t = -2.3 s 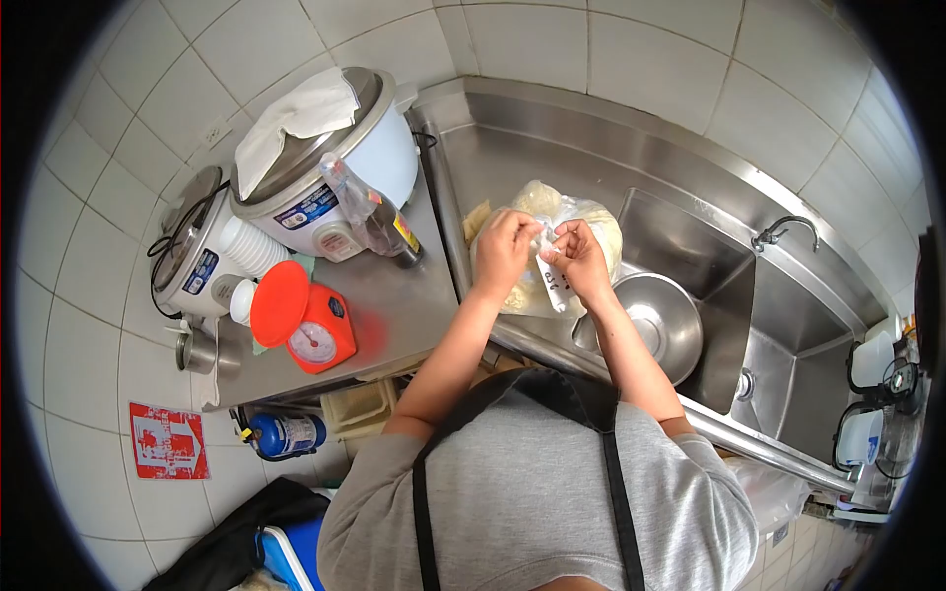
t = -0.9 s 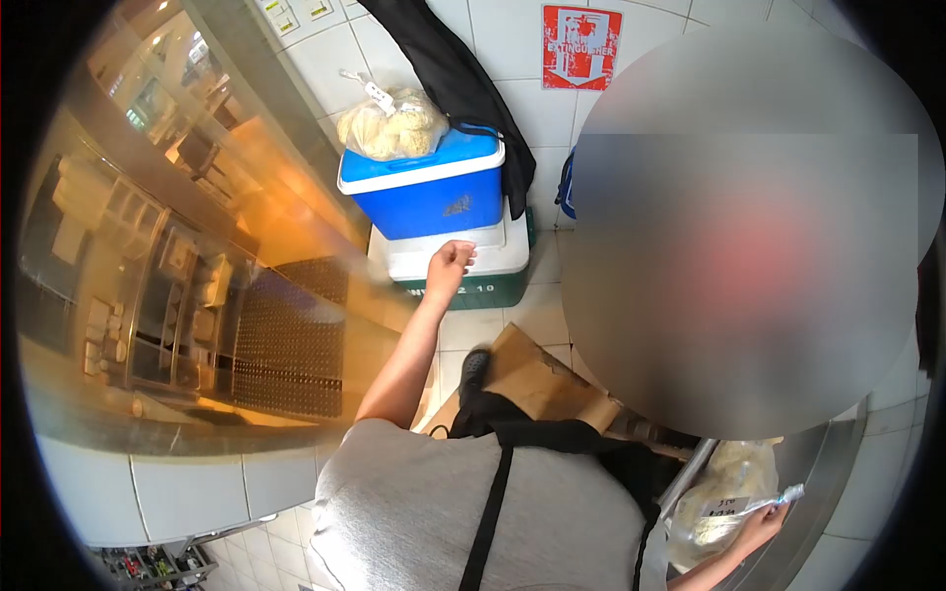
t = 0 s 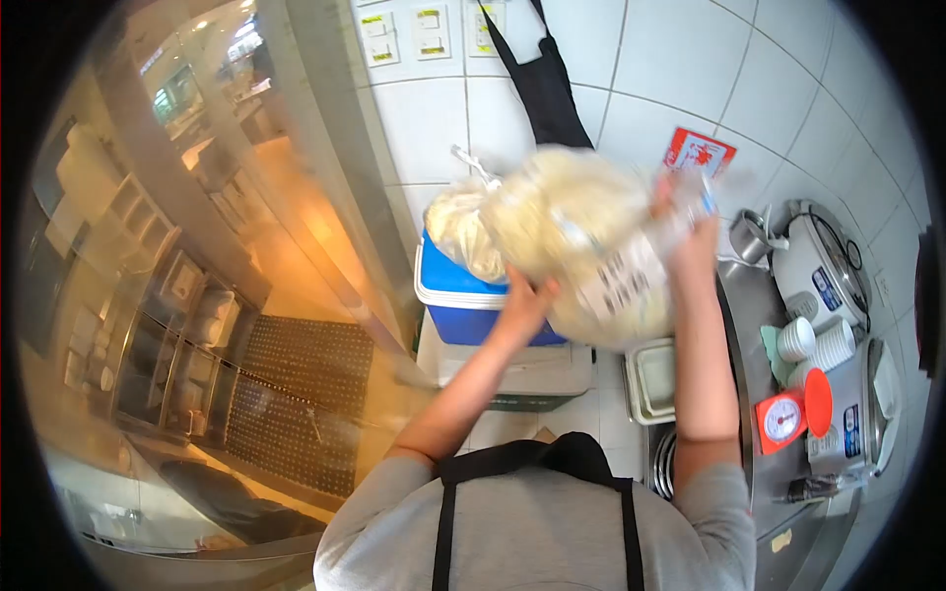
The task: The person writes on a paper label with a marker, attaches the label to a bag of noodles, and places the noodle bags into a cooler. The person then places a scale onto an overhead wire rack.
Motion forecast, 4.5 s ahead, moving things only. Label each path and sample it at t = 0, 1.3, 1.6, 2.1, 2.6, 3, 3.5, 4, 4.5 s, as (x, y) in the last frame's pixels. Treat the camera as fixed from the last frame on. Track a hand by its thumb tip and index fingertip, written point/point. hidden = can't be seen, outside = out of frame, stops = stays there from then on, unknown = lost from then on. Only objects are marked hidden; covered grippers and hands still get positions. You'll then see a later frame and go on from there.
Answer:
clear bag of noodles with paper label: (584, 244) (478, 175) (491, 186) (496, 179) stops
red kitchen scale: (791, 414) (791, 414) (791, 414) (793, 413) (776, 409) (750, 498) hidden hidden hidden
left hand: (559, 276)/(516, 250) (511, 222)/(449, 211) (468, 218)/(420, 209) (683, 298)/(684, 274) (770, 399)/(765, 401) (754, 514)/(749, 526) unknown
right hand: (655, 185)/(652, 183) (523, 154)/(529, 158) (562, 234)/(572, 214) (770, 439)/(777, 448) (774, 440)/(794, 446) (732, 544)/(760, 536) unknown

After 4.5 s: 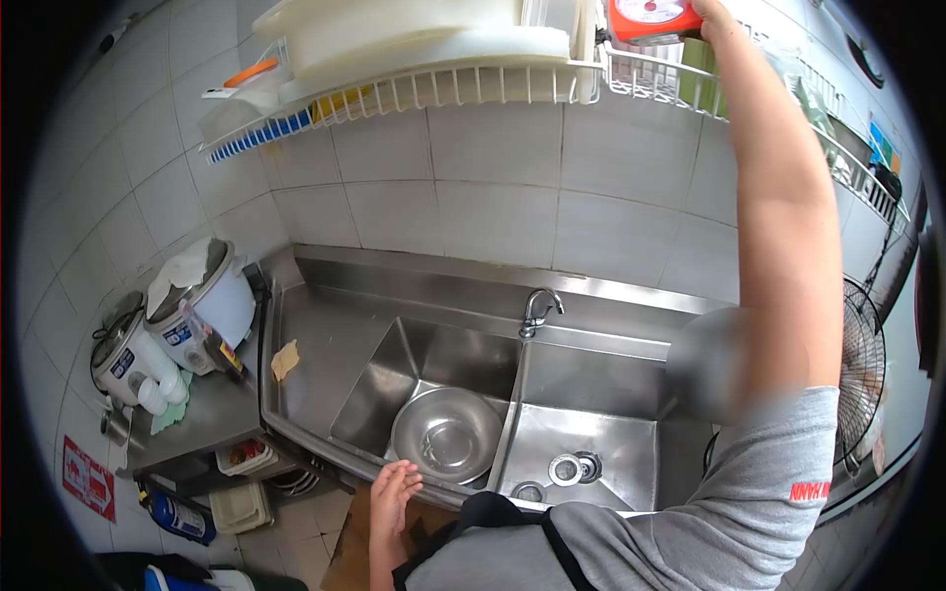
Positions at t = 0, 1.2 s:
left hand: (399, 465)/(406, 462) (364, 466)/(369, 461)
right hand: (690, 9)/(702, 6) (727, 75)/(735, 36)

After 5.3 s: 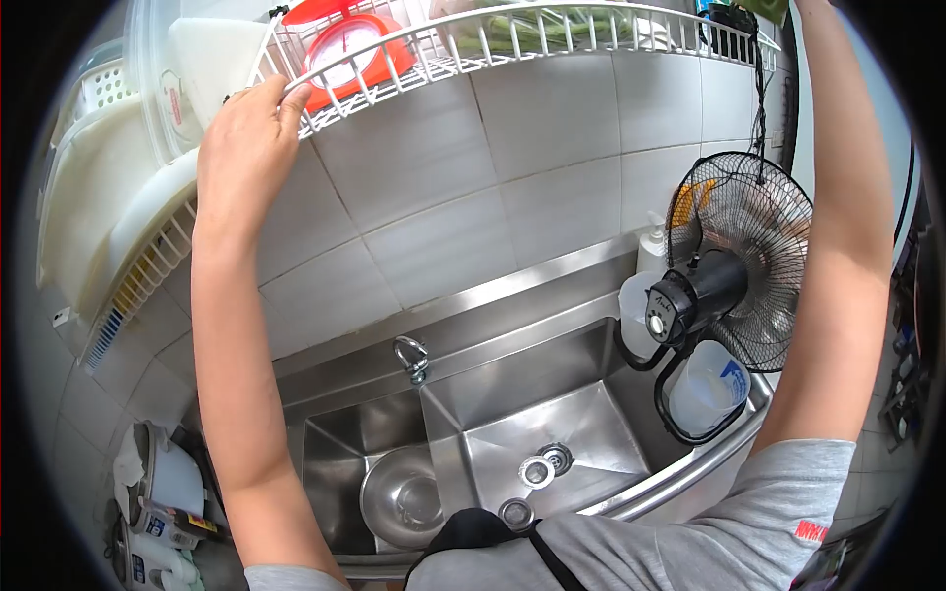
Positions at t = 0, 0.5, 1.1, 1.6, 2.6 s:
green plastic mug: (764, 9) (713, 13) (694, 30) stops
small metal cup: (665, 21) (665, 21) (665, 21) outside (676, 6)

